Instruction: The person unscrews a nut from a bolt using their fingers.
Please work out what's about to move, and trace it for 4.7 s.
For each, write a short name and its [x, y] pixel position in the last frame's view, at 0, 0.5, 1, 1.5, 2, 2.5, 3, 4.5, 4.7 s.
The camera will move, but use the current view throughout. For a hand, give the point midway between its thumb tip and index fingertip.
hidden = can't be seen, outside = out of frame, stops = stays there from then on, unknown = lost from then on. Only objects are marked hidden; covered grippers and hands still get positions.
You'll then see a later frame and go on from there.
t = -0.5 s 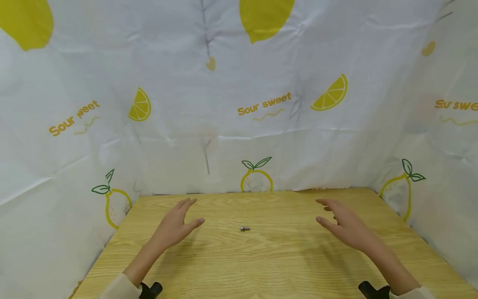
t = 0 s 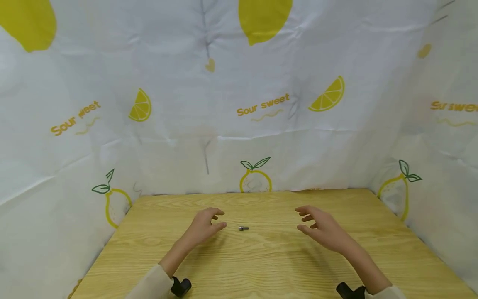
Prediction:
small silver bolt: [243, 228] [243, 228] [245, 228] [247, 220] [254, 210] stops
small silver nut: [242, 228] [242, 228] [244, 228] [245, 220] [252, 210] stops
left hand: [230, 220] [243, 225] [248, 231] [251, 223] [259, 214] stops
right hand: [302, 219] [289, 221] [283, 214] [275, 212] [264, 204] [261, 210] stops

